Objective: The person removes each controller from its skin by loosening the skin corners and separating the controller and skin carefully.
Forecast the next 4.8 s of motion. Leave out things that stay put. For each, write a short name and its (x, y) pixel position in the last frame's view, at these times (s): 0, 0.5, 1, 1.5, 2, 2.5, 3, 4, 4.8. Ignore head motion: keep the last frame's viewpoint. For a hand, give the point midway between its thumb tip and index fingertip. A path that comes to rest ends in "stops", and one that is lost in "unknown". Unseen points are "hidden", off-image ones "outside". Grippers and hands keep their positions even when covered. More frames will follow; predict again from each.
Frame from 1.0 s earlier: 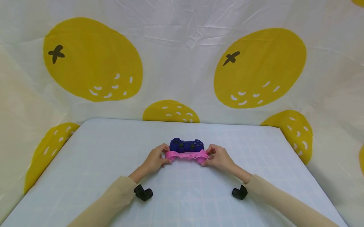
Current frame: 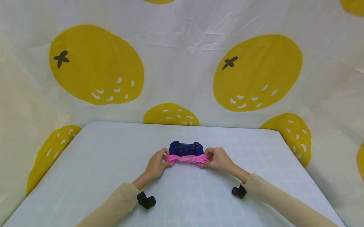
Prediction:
pink silicone controller skin: (187, 159) (186, 159) (186, 158) (185, 159) (185, 159) (182, 160) (180, 161) (181, 163) (181, 164)
left hand: (170, 162) (170, 162) (169, 160) (168, 160) (168, 161) (165, 161) (163, 162) (165, 165) (163, 168)
right hand: (204, 164) (203, 162) (203, 164) (201, 165) (201, 166) (198, 164) (197, 167) stops

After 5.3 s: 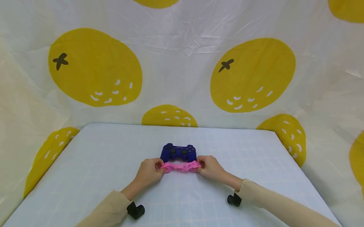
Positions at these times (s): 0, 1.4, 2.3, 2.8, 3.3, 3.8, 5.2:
pink silicone controller skin: (181, 166) (184, 170) (187, 165) (187, 168) (186, 167) (187, 169) (186, 174)
left hand: (162, 170) (169, 170) (171, 165) (174, 170) (174, 165) (172, 166) (174, 173)

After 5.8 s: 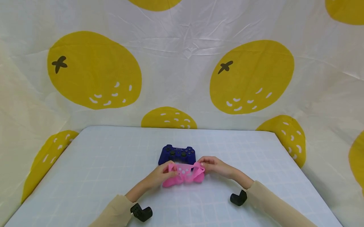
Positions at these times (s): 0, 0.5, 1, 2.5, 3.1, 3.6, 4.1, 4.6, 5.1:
pink silicone controller skin: (185, 173) (184, 178) (182, 178) (184, 180) (184, 178) (183, 181) (183, 182) (184, 183) (188, 177)
left hand: (176, 175) (175, 170) (170, 172) (190, 167) (189, 165) (185, 164) (167, 175) (169, 178) (172, 172)
right hand: (198, 168) (198, 172) (200, 171) (199, 181) (201, 185) (203, 192) (202, 180) (199, 180) (204, 175)

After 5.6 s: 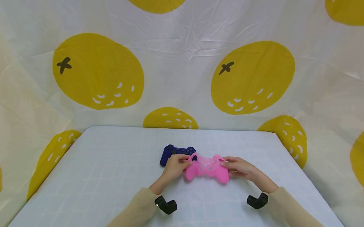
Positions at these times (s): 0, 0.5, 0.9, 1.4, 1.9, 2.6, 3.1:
pink silicone controller skin: (207, 167) (219, 162) stops
left hand: (191, 162) (202, 157) (206, 154) (207, 154) (204, 155) (179, 145) (163, 146)
right hand: (220, 164) (233, 160) (236, 158) (237, 157) (237, 156) (211, 147) (195, 151)

